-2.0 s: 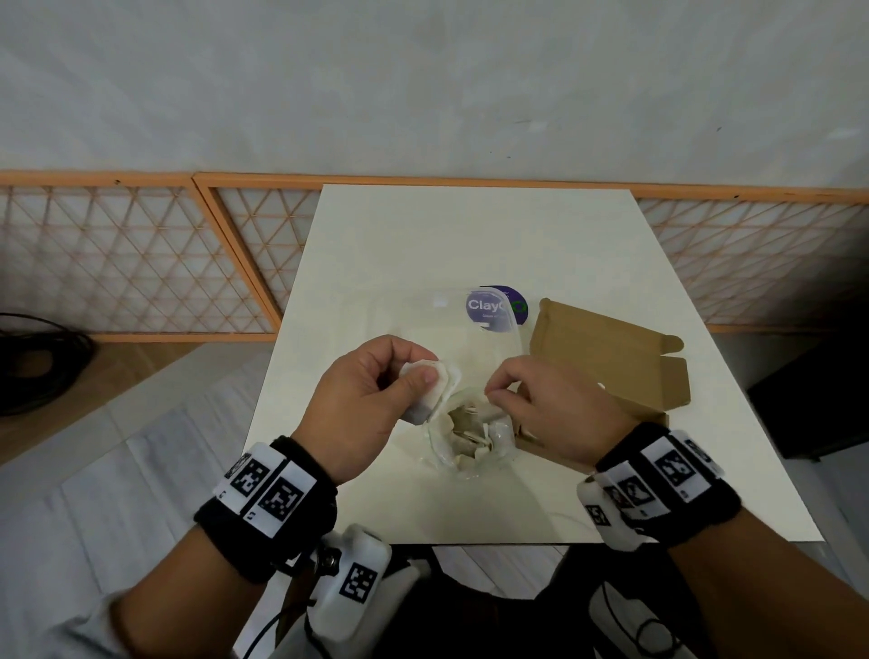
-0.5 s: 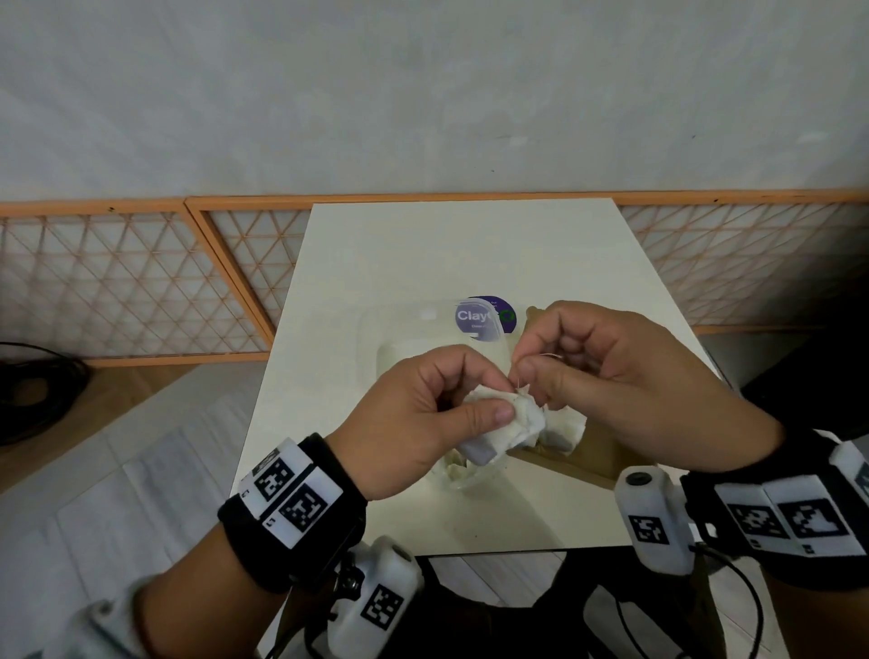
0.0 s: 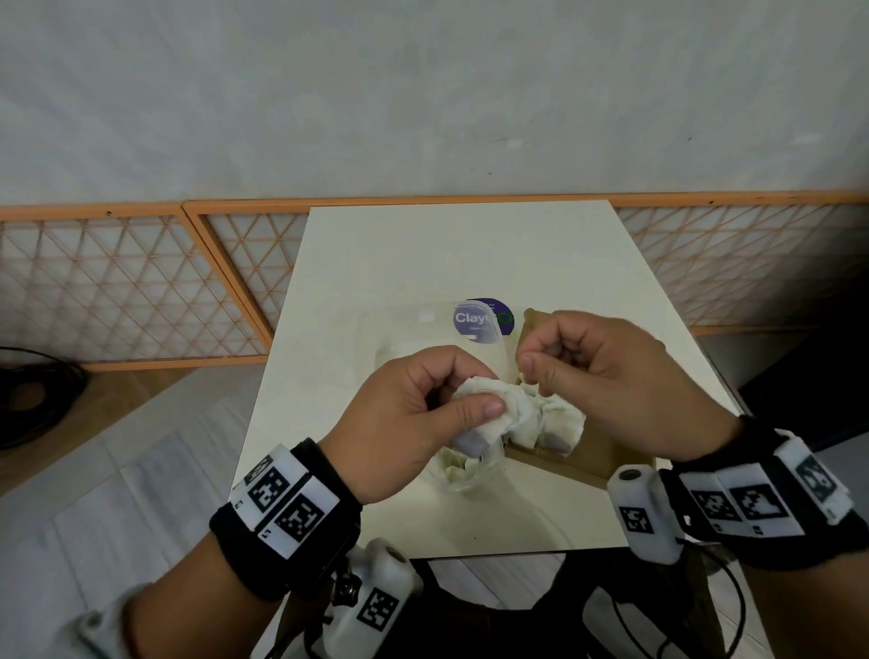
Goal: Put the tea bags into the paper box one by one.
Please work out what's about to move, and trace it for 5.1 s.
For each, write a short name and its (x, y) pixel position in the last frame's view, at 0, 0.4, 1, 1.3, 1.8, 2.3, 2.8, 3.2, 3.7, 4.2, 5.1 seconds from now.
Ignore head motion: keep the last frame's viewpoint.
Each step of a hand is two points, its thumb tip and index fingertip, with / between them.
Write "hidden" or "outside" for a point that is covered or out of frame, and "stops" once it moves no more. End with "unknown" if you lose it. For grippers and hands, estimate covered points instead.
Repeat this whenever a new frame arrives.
white tea bag bunch: (489, 414) (478, 413) (479, 385) (484, 389) (562, 426) (521, 429) (521, 414) hidden hidden hidden hidden
white tea bag bunch: hidden hidden hidden hidden hidden hidden hidden hidden (452, 444) (443, 418) (444, 414)
left hand: (492, 403)/(490, 400) (494, 401)/(475, 394) (476, 368)/(464, 376) (483, 377)/(470, 382) (441, 429)/(435, 426) (437, 445)/(435, 440) (432, 446)/(429, 441) (426, 446)/(428, 444) (424, 446)/(421, 441) (456, 425)/(454, 399) (438, 404)/(433, 409)
right hand: (526, 359)/(526, 367) (515, 376)/(489, 351) (483, 391)/(477, 408) (473, 407)/(470, 423) (574, 424)/(593, 443) (516, 434)/(534, 436) (516, 413)/(519, 391) (451, 453)/(446, 444) (463, 436)/(466, 445) (461, 419)/(462, 428) (492, 381)/(480, 372)

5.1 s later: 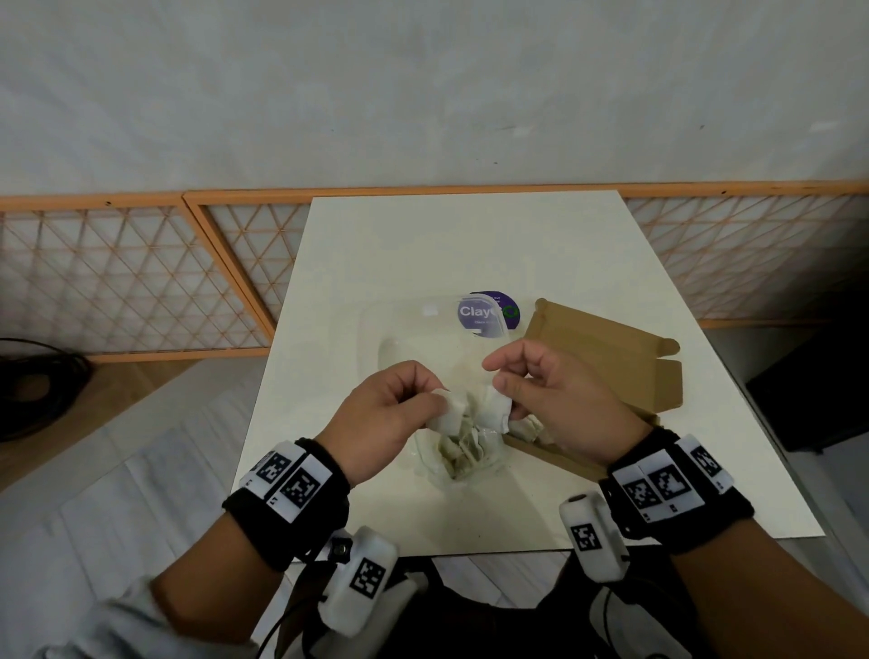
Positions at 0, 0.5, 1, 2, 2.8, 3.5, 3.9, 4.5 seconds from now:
white tea bag bunch: (449, 412) (473, 447) (439, 423) (452, 414) (438, 379) (392, 388) (394, 389) (461, 436)
white tea bag: (492, 408) (484, 389) (497, 392) (484, 353) hidden hidden hidden hidden
left hand: (443, 402)/(438, 406) (484, 425)/(474, 426) (442, 397)/(447, 409) (453, 395)/(450, 402) (436, 356)/(446, 345) (384, 362)/(392, 370) (387, 363)/(393, 374) (458, 416)/(459, 415)
right hand: (498, 378)/(486, 369) (499, 358)/(488, 346) (508, 370)/(498, 360) (515, 333)/(515, 325) (471, 343)/(472, 335) (442, 426)/(441, 429) (465, 416)/(468, 425) (516, 370)/(524, 392)

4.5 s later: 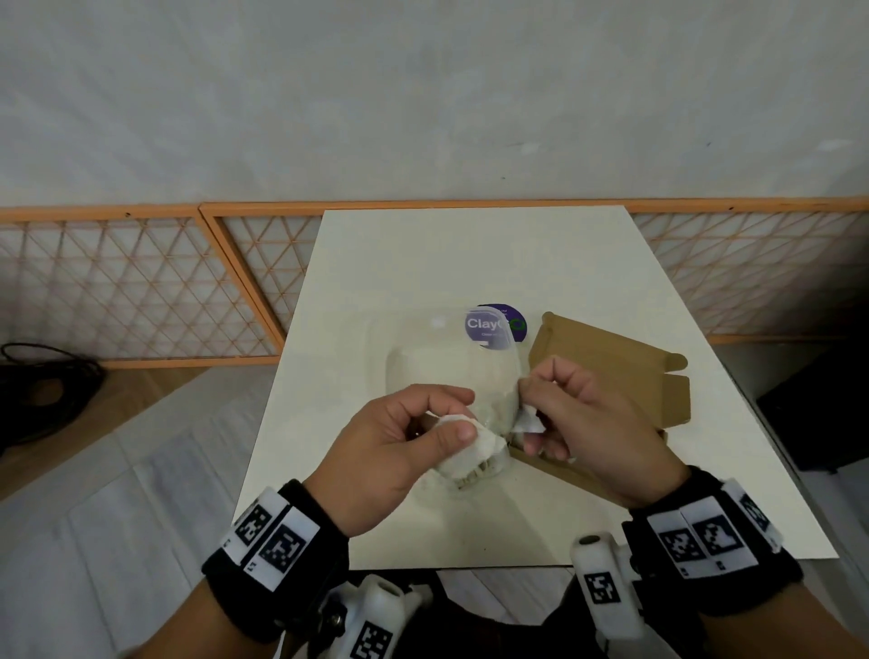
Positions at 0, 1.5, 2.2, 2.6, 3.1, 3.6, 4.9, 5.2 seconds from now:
white tea bag bunch: (468, 447) (471, 423) (579, 338) (582, 444) (558, 438) hidden hidden hidden
white tea bag bunch: hidden hidden hidden hidden hidden hidden (463, 489) (478, 451)
clear plastic bag of tea bags: (474, 467) (474, 467) (474, 467) (474, 467) (474, 467) (466, 445) (452, 486) (456, 479)
left hand: (465, 427)/(466, 426) (472, 396)/(472, 396) (461, 399)/(455, 389) (435, 439)/(432, 434) (436, 448)/(433, 441) (425, 455)/(428, 436) (435, 494)/(440, 444) (455, 468)/(444, 422)
right hand: (523, 382)/(531, 405) (490, 390)/(470, 367) (580, 347)/(592, 352) (587, 446)/(593, 447) (557, 441)/(568, 431) (564, 471)/(544, 475) (466, 473)/(477, 480) (480, 436)/(488, 436)

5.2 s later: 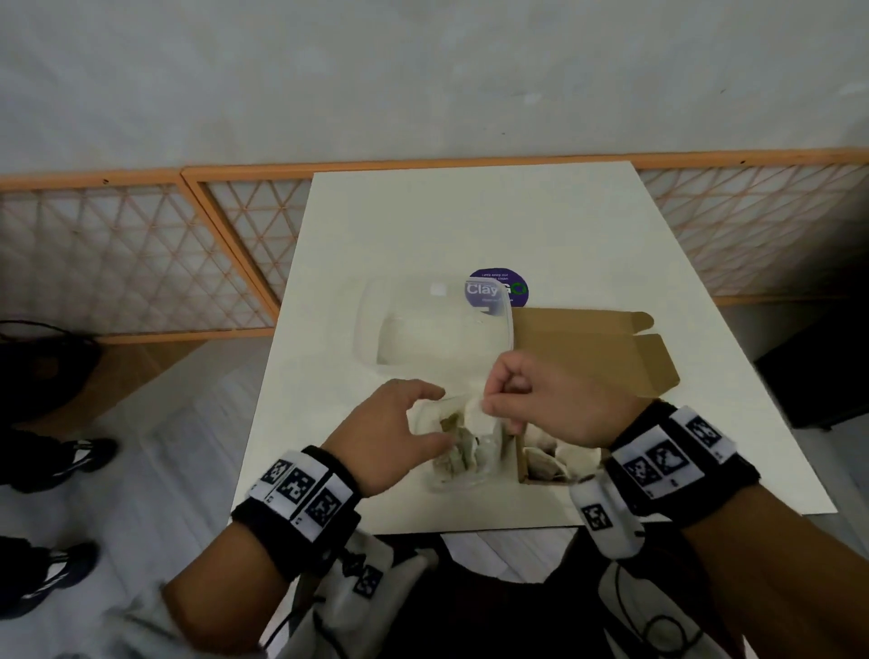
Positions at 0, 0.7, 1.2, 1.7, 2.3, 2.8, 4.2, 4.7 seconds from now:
white tea bag bunch: (481, 419) (469, 385) (480, 379) (475, 372) (436, 337) (424, 358) (457, 374) (479, 386)
left hand: (457, 436)/(445, 390) (467, 385)/(458, 395) (467, 367)/(454, 393) (434, 328)/(425, 319) (434, 340)/(426, 353) (416, 345)/(408, 356) (448, 355)/(443, 366) (474, 389)/(465, 386)
right hand: (482, 404)/(492, 403) (478, 373)/(482, 366) (483, 379)/(488, 386) (482, 374)/(478, 375) (459, 383)/(465, 386) (468, 412)/(473, 420) (513, 323)/(518, 319) (531, 296)/(535, 296)

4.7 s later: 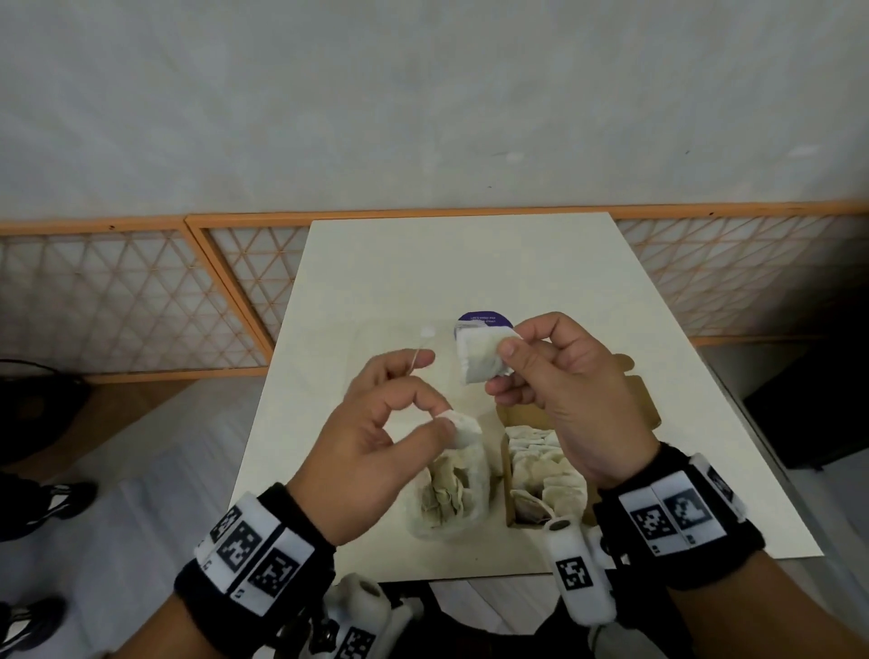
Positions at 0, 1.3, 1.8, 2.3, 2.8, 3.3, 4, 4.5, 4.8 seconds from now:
white tea bag bunch: (460, 429) (416, 429) (419, 438) (422, 464) (455, 455) (431, 444) (429, 451) (429, 446) (455, 449)
white tea bag: hidden hidden (442, 475) (460, 443) (469, 414) (441, 402) (480, 390) (481, 380) (459, 390)
left hand: (456, 432)/(448, 429) (407, 411)/(418, 408) (407, 417)/(415, 417) (412, 444)/(416, 444) (444, 435)/(455, 435) (418, 423)/(428, 422) (416, 429)/(424, 428) (429, 443)/(432, 443) (444, 427)/(451, 421)
right hand: (509, 344)/(512, 344) (445, 475)/(453, 478) (456, 457)/(462, 469) (468, 427)/(478, 434) (482, 391)/(483, 410) (460, 420)/(464, 425) (495, 375)/(492, 361) (502, 383)/(486, 365) (483, 384)/(474, 391)

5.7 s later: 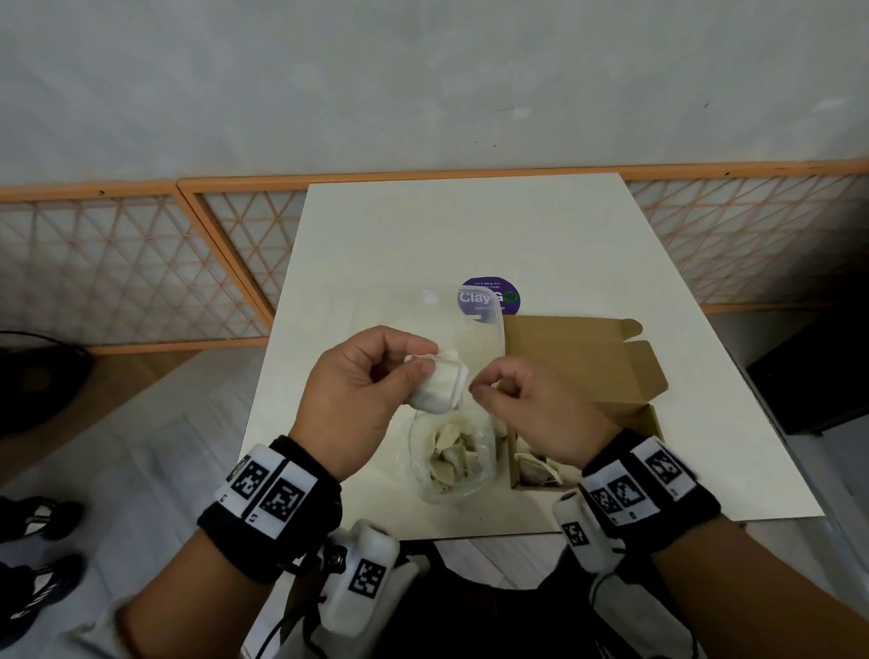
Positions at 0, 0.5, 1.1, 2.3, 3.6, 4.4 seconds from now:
white tea bag bunch: (437, 383) (424, 395) (439, 449) (480, 430) (552, 365) (565, 459)
left hand: (425, 363)/(431, 352) (412, 379)/(414, 352) (432, 424)/(440, 419) (469, 403)/(479, 397) (525, 366)/(522, 355) (426, 433)/(427, 427)
right hand: (478, 385)/(475, 394) (470, 434)/(452, 432) (480, 390)/(479, 401) (493, 379)/(485, 391) (554, 378)/(549, 372) (569, 466)/(592, 467)

